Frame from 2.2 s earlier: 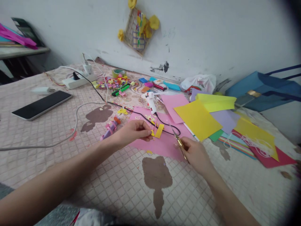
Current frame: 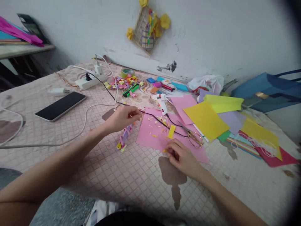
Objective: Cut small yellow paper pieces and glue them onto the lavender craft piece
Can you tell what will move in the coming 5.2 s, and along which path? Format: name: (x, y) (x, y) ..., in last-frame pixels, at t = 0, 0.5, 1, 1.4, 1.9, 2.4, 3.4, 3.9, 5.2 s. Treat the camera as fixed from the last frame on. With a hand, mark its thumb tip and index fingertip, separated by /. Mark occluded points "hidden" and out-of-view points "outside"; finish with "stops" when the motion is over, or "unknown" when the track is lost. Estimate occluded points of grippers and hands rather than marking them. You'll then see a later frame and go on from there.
lavender craft piece with pink spiral: (125, 136) (125, 136) (125, 136) (125, 136) (125, 136) (125, 136) (125, 136) (125, 136) (119, 132)
small yellow paper piece: (165, 151) (165, 150) (149, 132) (144, 127) (144, 123) (145, 126) (130, 112) (130, 113) (131, 115)
left hand: (140, 116)/(140, 118) (143, 118)/(142, 120) (141, 119)/(142, 120) (142, 126)/(143, 127) (144, 123)/(143, 122) (144, 126)/(143, 127) (130, 111)/(128, 112) (131, 113)/(128, 115) (131, 116)/(128, 118)
right hand: (171, 154)/(165, 152) (171, 151)/(167, 151) (155, 133)/(151, 133) (148, 131)/(146, 125) (145, 125)/(147, 129) (145, 130)/(146, 132) (154, 126)/(154, 128) (158, 120)/(159, 121) (136, 121)/(133, 120)

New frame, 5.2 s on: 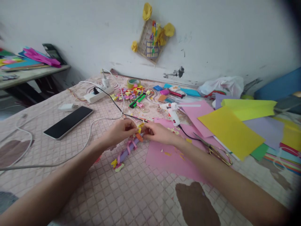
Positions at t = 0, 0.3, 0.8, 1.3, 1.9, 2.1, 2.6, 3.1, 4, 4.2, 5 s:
white hot glue gun: (173, 110) (173, 110) (172, 109) (173, 106) (178, 111) (175, 115) (175, 121) (175, 121) (173, 122) (174, 117) (172, 116)
small yellow paper piece: (139, 130) (137, 129) (141, 126) (142, 126) (141, 126) (140, 129) (142, 126) (143, 129) (141, 129) (140, 127) (139, 137)
left hand: (139, 131)/(135, 133) (138, 129)/(134, 131) (140, 127)/(137, 130) (142, 128)/(139, 129) (140, 128)/(137, 129) (139, 131)/(136, 133) (138, 127)/(138, 128) (139, 130)/(141, 131) (138, 130)/(141, 130) (137, 129)/(137, 129) (136, 137)/(133, 138)
right hand: (146, 136)/(142, 134) (165, 126)/(165, 129) (172, 116)/(175, 111) (171, 113)/(174, 117) (176, 121)/(181, 128) (174, 125)/(181, 132) (175, 131)/(179, 138) (175, 132)/(180, 140) (172, 132)/(177, 138) (172, 127)/(177, 133) unknown

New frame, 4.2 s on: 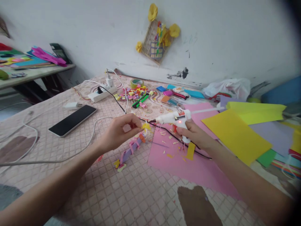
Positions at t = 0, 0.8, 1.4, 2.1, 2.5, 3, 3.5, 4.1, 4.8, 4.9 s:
small yellow paper piece: (143, 128) (142, 138) (137, 134) (136, 138) (137, 140) stops
left hand: (140, 129)/(140, 129) (139, 138)/(136, 139) (137, 135)/(132, 136) (136, 141)/(132, 141) (135, 141)/(132, 142) (134, 142)/(131, 143) (133, 142)/(132, 142) (135, 139)/(132, 137) (135, 141)/(136, 138) (135, 139)/(135, 136)

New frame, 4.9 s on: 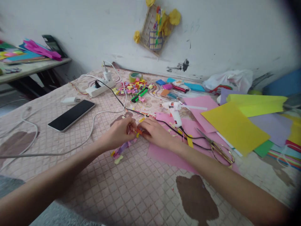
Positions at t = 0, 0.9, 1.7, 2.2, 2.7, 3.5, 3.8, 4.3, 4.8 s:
small yellow paper piece: (169, 148) (169, 148) (169, 146) hidden hidden (169, 142) (169, 142) (167, 143) (151, 130)
left hand: (135, 133)/(135, 130) (156, 134)/(158, 134) (165, 145)/(168, 148) (164, 144)/(168, 148) (164, 144)/(166, 148) (164, 141)/(167, 142) (165, 143)/(168, 144) (162, 142)/(165, 144) (149, 131)/(149, 133)
right hand: (141, 133)/(138, 131) (172, 148)/(171, 149) (174, 145)/(172, 149) (173, 145)/(171, 149) (174, 145)/(172, 149) (171, 144)/(171, 142) (170, 144)/(172, 144) (172, 145)/(172, 146) (182, 120)/(185, 118)

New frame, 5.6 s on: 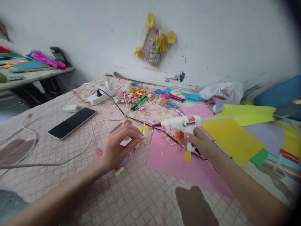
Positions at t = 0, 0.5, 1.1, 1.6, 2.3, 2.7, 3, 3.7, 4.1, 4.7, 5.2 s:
white hot glue gun: (184, 125) (183, 131) (169, 113) (174, 115) (183, 114) (183, 118) (186, 123) (183, 127) (182, 127) (182, 127) (181, 119)
small yellow paper piece: (144, 139) (143, 144) (147, 146) (146, 131) (144, 119) (141, 113) (149, 129) (150, 133) (150, 133) (150, 134) (150, 131)
left hand: (140, 140)/(141, 140) (138, 143)/(143, 146) (139, 144)/(144, 145) (144, 133)/(143, 134) (143, 119)/(142, 121) (138, 114)/(139, 115) (145, 126)/(147, 127) (147, 132)/(150, 134) (147, 132)/(149, 134) (148, 132)/(150, 135) (146, 129)/(147, 131)
right hand: (182, 134)/(183, 143) (180, 141)/(182, 147) (167, 119)/(173, 123) (173, 123)/(178, 131) (179, 123)/(183, 132) (179, 126)/(183, 136) (186, 132)/(186, 140) (184, 136)/(182, 144) (184, 136)/(182, 144) (184, 136)/(182, 145) (178, 126)/(181, 136)

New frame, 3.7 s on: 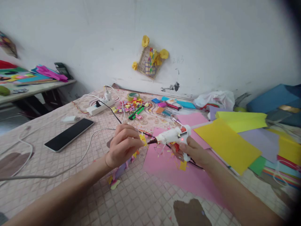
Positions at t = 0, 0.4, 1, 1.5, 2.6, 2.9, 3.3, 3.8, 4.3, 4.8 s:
white hot glue gun: (177, 136) (176, 136) (176, 136) (175, 128) (171, 124) stops
small yellow paper piece: (145, 143) (145, 144) (145, 145) (145, 141) (136, 150) (134, 150) (133, 153) stops
left hand: (142, 142)/(145, 145) (143, 142)/(144, 145) (143, 143)/(145, 145) (141, 139)/(143, 141) (135, 150)/(131, 151) (132, 150)/(129, 151) (130, 154)/(127, 155) (131, 154)/(127, 156) (132, 153)/(129, 155) (132, 154)/(130, 156)
right hand: (179, 146)/(178, 154) (179, 146)/(178, 153) (178, 146)/(178, 154) (174, 135)/(177, 145) (157, 160)/(150, 156) (142, 169)/(134, 158) (139, 171)/(132, 166) (143, 158)/(137, 157) (140, 162)/(135, 162) (141, 161)/(136, 161)

